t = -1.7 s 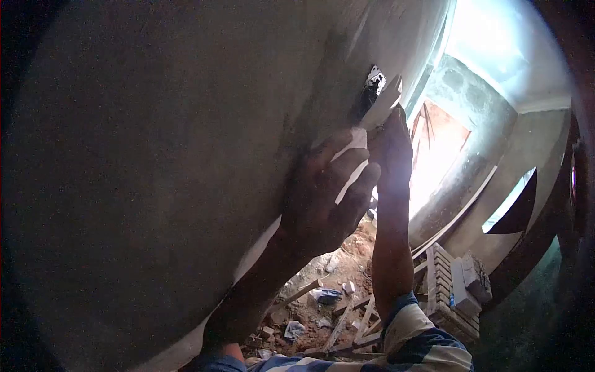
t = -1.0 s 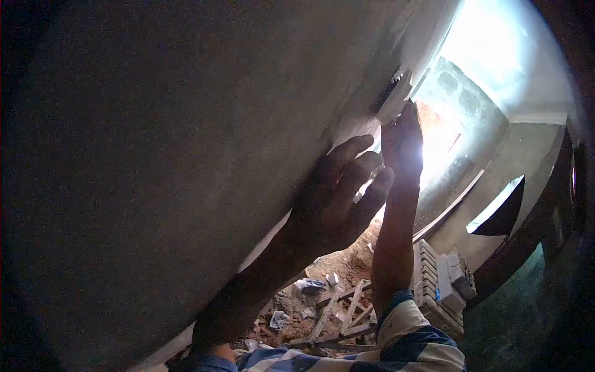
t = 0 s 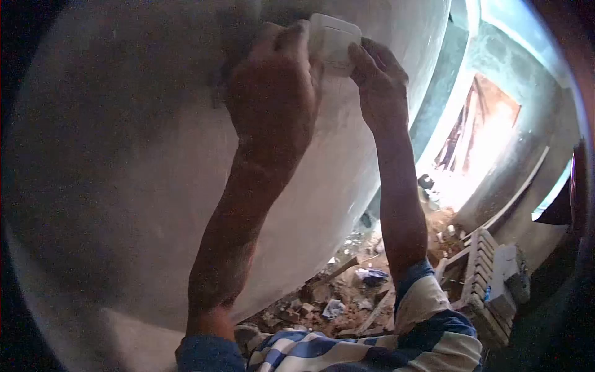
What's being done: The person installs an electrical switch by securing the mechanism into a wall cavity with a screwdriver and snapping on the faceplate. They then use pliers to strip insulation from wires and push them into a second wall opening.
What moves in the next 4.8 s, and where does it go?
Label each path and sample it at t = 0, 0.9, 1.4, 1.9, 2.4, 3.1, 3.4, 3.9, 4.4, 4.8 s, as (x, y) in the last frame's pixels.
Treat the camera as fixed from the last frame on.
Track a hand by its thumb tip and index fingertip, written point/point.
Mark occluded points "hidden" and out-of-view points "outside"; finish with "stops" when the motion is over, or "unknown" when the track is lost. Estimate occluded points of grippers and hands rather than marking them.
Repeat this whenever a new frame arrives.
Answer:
white switch faceplate: (334, 44) (325, 46) (329, 47) (328, 46) (348, 63) (335, 56) (327, 50) (312, 55) (319, 52) (318, 48)
left hand: (322, 54)/(304, 28) (320, 39)/(288, 37) (319, 37)/(284, 31) (318, 38)/(285, 38) (363, 67)/(329, 48) (320, 92)/(305, 76) (323, 95)/(307, 76) (321, 104)/(303, 84) (332, 106)/(304, 74) (338, 113)/(313, 76)
right hand: (359, 46)/(354, 40) (351, 45)/(349, 45) (353, 47)/(353, 50) (355, 46)/(354, 48) (361, 70)/(352, 60) (342, 64)/(348, 50) (334, 62)/(341, 44) (321, 58)/(328, 47) (334, 57)/(339, 48) (337, 52)/(332, 46)

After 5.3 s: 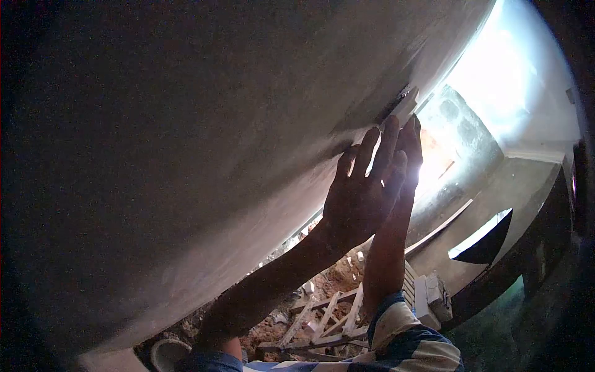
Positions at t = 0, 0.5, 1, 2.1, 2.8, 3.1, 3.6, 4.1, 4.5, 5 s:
white switch faceplate: (403, 108) (404, 108) (410, 111) (414, 111) (411, 110) (409, 109) (417, 113) (415, 122) (426, 125) (420, 122)
left hand: (396, 181)/(404, 149) (398, 182)/(407, 145) (408, 195)/(424, 156) (402, 195)/(415, 165) (401, 191)/(415, 158) (401, 189)/(414, 155) (410, 173)/(411, 122) (408, 160)/(410, 131) (421, 135)/(430, 115) (419, 128)/(423, 105)
right hand: (414, 123)/(399, 110) (415, 124)/(403, 111) (415, 135)/(398, 119) (417, 126)/(403, 110) (412, 125)/(404, 109) (421, 122)/(407, 106) (422, 128)/(411, 113) (418, 128)/(409, 119) (429, 135)/(419, 126) (421, 132)/(411, 123)

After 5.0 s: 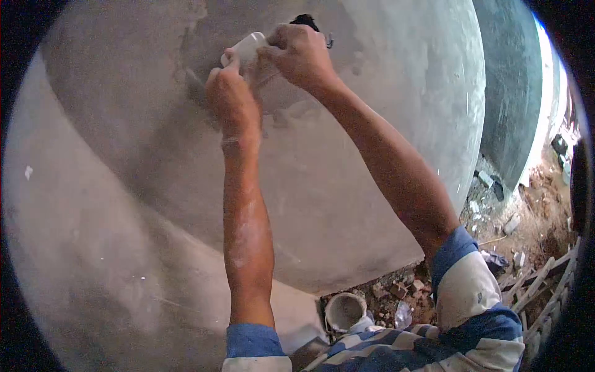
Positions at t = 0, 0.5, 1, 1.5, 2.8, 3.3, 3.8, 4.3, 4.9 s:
white switch faceplate: (248, 55) (247, 55) (249, 57) (251, 55) (252, 59) (248, 61) (250, 57) (255, 59) (266, 58)
left hand: (241, 68)/(230, 58) (244, 65)/(233, 65) (241, 73)/(236, 71) (242, 78)/(231, 68) (257, 77)/(228, 52) (251, 85)/(220, 62) (256, 80)/(239, 54) (262, 73)/(241, 46) (287, 83)/(269, 52)
right hand: (263, 49)/(274, 42) (262, 50)/(270, 41) (268, 49)/(274, 44) (264, 46)/(271, 31) (265, 59)/(264, 27) (270, 67)/(263, 47) (285, 87)/(274, 73) (314, 97)/(301, 76) (393, 106)/(392, 94)

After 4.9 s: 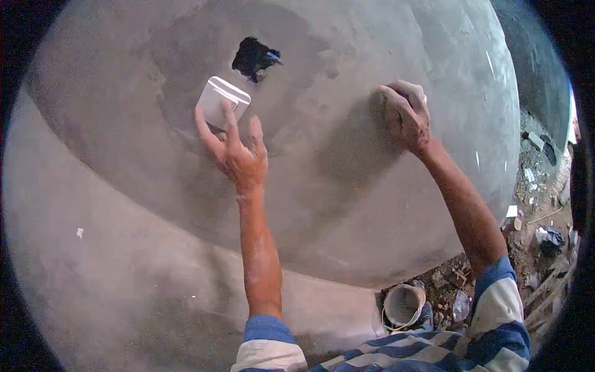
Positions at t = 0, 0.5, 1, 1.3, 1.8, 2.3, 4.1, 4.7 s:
left hand: (256, 117)/(223, 97) (251, 128)/(226, 114) (232, 124)/(192, 119) (231, 121)/(188, 112) (226, 123)/(188, 110) (227, 127)/(189, 111) (293, 165)/(319, 153) (277, 46)/(281, 37)
right hand: (391, 98)/(384, 85) (385, 107)/(383, 89) (388, 102)/(381, 88) (356, 112)/(346, 85) (240, 103)/(211, 82) (240, 104)/(202, 83) (465, 326)/(471, 323) (463, 368)/(460, 370)

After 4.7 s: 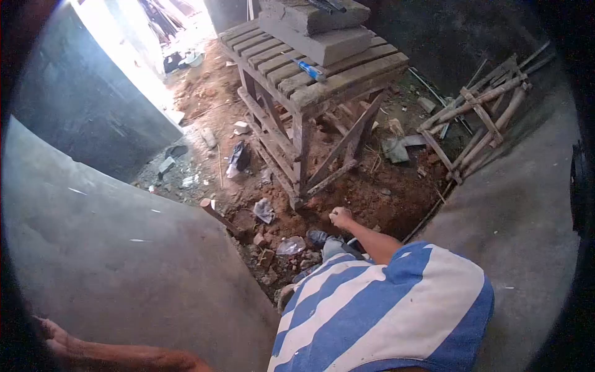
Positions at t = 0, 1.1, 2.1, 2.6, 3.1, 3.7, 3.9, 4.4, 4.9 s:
pliers with black and yellow handles: (325, 6) (325, 6) (325, 6) (325, 6) (322, 2) outside (128, 26) hidden hidden
right hand: (329, 215)/(332, 218) (354, 62)/(359, 57) (340, 27)/(353, 17) (354, 17)/(360, 5) (320, 4)/outside outside (108, 52)/(118, 49) unknown

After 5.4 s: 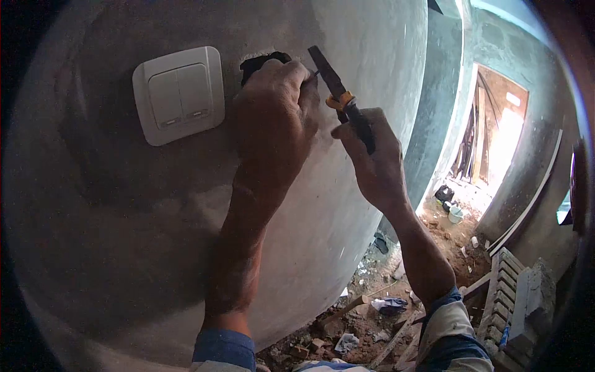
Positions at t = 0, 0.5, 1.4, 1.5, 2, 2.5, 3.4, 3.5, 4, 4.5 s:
pliers with black and yellow handles: (340, 98) (339, 96) (335, 95) (335, 95) (335, 94) (341, 101) (336, 106) (345, 109) (339, 99) (326, 87)
blue insulated wire: (315, 73) (316, 71) (313, 73) (314, 73) (312, 72) (317, 82) (317, 76) (323, 84) (317, 69) (311, 59)
left hand: (311, 82)/(301, 81) (305, 88)/(302, 74) (309, 82)/(302, 76) (308, 80)/(302, 75) (307, 78)/(297, 76) (313, 84)/(305, 80) (304, 82)/(296, 86) (312, 87)/(305, 89) (306, 77)/(301, 84) (304, 70)/(304, 77)
right hand: (344, 128)/(352, 126) (353, 120)/(349, 128) (345, 126)/(345, 118) (344, 126)/(346, 120) (340, 121)/(347, 125) (355, 130)/(357, 130) (340, 141)/(349, 143) (357, 136)/(359, 153) (344, 134)/(350, 139) (327, 126)/(339, 107)

